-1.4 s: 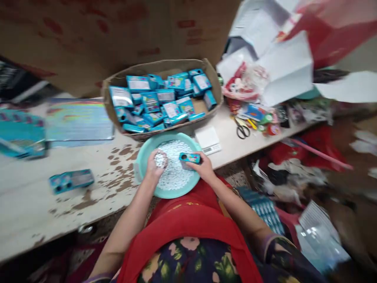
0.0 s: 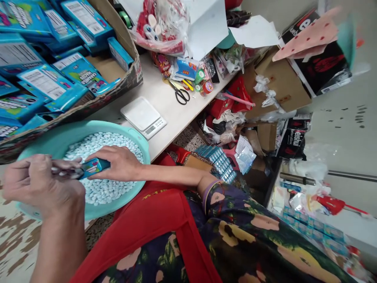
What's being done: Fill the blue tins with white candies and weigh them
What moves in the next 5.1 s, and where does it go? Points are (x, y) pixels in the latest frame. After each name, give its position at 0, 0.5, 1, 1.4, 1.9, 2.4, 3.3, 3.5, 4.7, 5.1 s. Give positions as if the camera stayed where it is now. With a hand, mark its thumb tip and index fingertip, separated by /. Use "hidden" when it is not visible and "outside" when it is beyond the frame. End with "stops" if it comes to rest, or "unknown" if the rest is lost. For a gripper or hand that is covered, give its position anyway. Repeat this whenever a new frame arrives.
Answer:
blue candy tin: (91, 167) (90, 170) (117, 155) (106, 163) (97, 177) (98, 170) (93, 172) (94, 170) (103, 164) (96, 174)
handful of white candies: hidden hidden hidden (76, 175) (50, 188) (58, 180) (53, 181) hidden hidden (44, 190)
right hand: (89, 175)/(87, 160) (92, 177)/(92, 162) (119, 161)/(120, 146) (108, 168)/(107, 155) (94, 186)/(90, 173) (95, 180)/(92, 167) (91, 179)/(91, 165) (95, 176)/(96, 163) (108, 168)/(103, 158) (97, 179)/(95, 167)

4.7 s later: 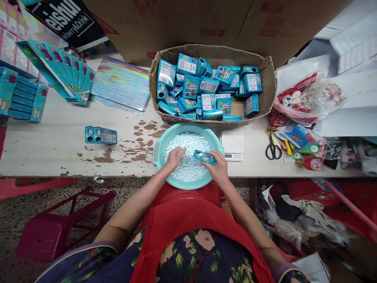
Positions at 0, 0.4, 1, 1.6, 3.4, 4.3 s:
blue candy tin: (204, 157) (197, 159) (203, 157) (243, 140) stops
blue candy tin: (213, 114) (213, 114) (213, 114) (214, 112) (204, 159) (196, 162)
handful of white candies: hidden (184, 150) (182, 148) hidden (181, 158) (189, 154)
left hand: (187, 149)/(183, 155) (184, 136)/(185, 148) (186, 137)/(184, 147) (208, 117)/(208, 111) (184, 148)/(183, 151) (191, 139)/(190, 144)
right hand: (201, 161)/(204, 153) (193, 161)/(196, 154) (199, 161)/(203, 152) (245, 140)/(250, 138) (205, 163)/(211, 155) (191, 163)/(196, 156)

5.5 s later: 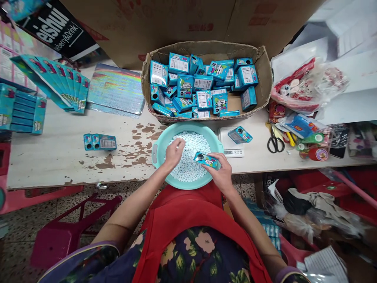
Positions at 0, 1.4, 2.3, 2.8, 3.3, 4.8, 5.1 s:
blue candy tin: (240, 135) (240, 135) (240, 135) (240, 135) (244, 134) (122, 139) (122, 139)
blue candy tin: (207, 160) (195, 157) (198, 155) (201, 156) (262, 160) (243, 135) (243, 135)
blue candy tin: (184, 115) (184, 115) (184, 115) (184, 115) (184, 115) (186, 116) (215, 139)
left hand: (186, 143)/(188, 145) (183, 136)/(184, 147) (182, 133)/(185, 137) (179, 131)/(180, 135) (239, 134)/(248, 132) (179, 140)/(168, 125) (198, 147)/(196, 137)
right hand: (203, 163)/(207, 154) (191, 160)/(194, 153) (192, 157)/(196, 150) (197, 161)/(201, 150) (266, 165)/(275, 158) (185, 117)/(190, 113) (214, 144)/(220, 142)

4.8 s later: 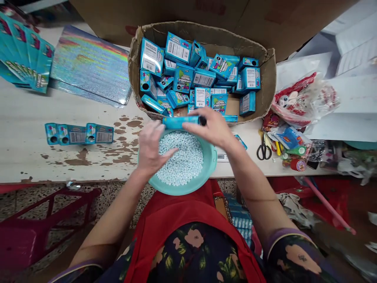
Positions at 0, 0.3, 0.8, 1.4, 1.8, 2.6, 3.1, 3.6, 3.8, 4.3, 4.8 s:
blue candy tin: (240, 142) (240, 142) (240, 142) (240, 142) (240, 142) (240, 142) (238, 146) (111, 144) (104, 145) stops
blue candy tin: (183, 123) (212, 151) (246, 173) (248, 176) (249, 178) (243, 183) (242, 183) (242, 175) (240, 175) (204, 169) (199, 167)
left hand: (171, 146)/(160, 129) (191, 153)/(191, 142) (185, 161)/(183, 161) (235, 139)/(235, 143) (240, 137)/(241, 140) (207, 148)/(206, 148) (235, 146)/(239, 142) (114, 148)/(99, 143) (105, 147)/(87, 143) (199, 168)/(200, 156) (178, 159)/(175, 161)
right hand: (183, 125)/(188, 118) (210, 156)/(216, 152) (246, 175)/(249, 176) (248, 178)/(249, 179) (249, 180)/(249, 181) (242, 185)/(244, 185) (242, 186)/(245, 185) (248, 176)/(251, 174) (245, 176)/(248, 173) (212, 167)/(213, 164) (198, 168)/(203, 160)

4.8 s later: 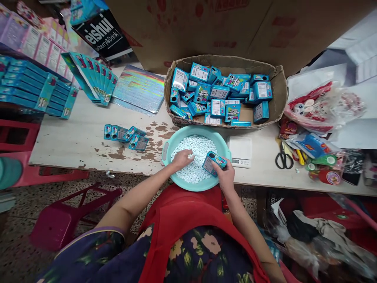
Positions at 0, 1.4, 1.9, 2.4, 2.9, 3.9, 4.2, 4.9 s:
blue candy tin: (214, 163) (202, 164) (209, 169) (214, 164) (202, 165) (206, 166) (207, 162) (214, 163)
handful of white candies: (190, 156) (193, 157) (195, 160) (196, 163) (193, 155) (197, 157) (196, 156) (193, 154)
left hand: (195, 156)/(192, 158) (196, 145)/(198, 147) (193, 147)/(192, 148) (200, 163)/(197, 163) (195, 144)/(194, 146) (201, 141)/(200, 141) (204, 144)/(204, 144) (198, 151)/(197, 150)
right hand: (213, 163)/(218, 158) (196, 166)/(201, 159) (207, 170)/(211, 163) (210, 165)/(216, 158) (198, 167)/(202, 160) (201, 165)/(206, 158) (201, 164)/(206, 157) (211, 166)/(217, 159)

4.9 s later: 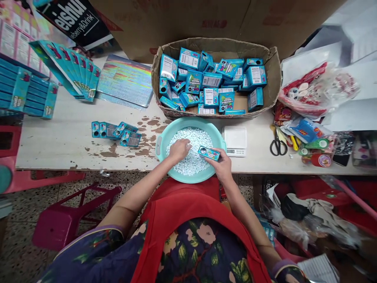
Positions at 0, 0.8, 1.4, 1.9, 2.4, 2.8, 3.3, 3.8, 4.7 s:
blue candy tin: (209, 153) (200, 150) (196, 148) (199, 150) (197, 147) (211, 144) (245, 134) stops
blue candy tin: (169, 104) (169, 104) (169, 104) (169, 104) (169, 104) (170, 97) (172, 89) (195, 131) (212, 149)
handful of white candies: (188, 146) (184, 143) (181, 139) (177, 140) (182, 137) hidden hidden hidden hidden
left hand: (192, 143)/(192, 142) (185, 133)/(186, 139) (176, 121)/(180, 135) (174, 124)/(177, 136) (179, 122)/(181, 135) (173, 109)/(178, 106) (178, 98)/(175, 90) (191, 131)/(188, 129) (189, 156)/(182, 148)
right hand: (206, 157)/(211, 149) (196, 153)/(200, 147) (193, 153)/(198, 145) (197, 153)/(202, 145) (195, 150)/(199, 143) (212, 149)/(216, 140) (245, 136)/(253, 133) (215, 150)/(220, 140) (211, 152)/(217, 145)

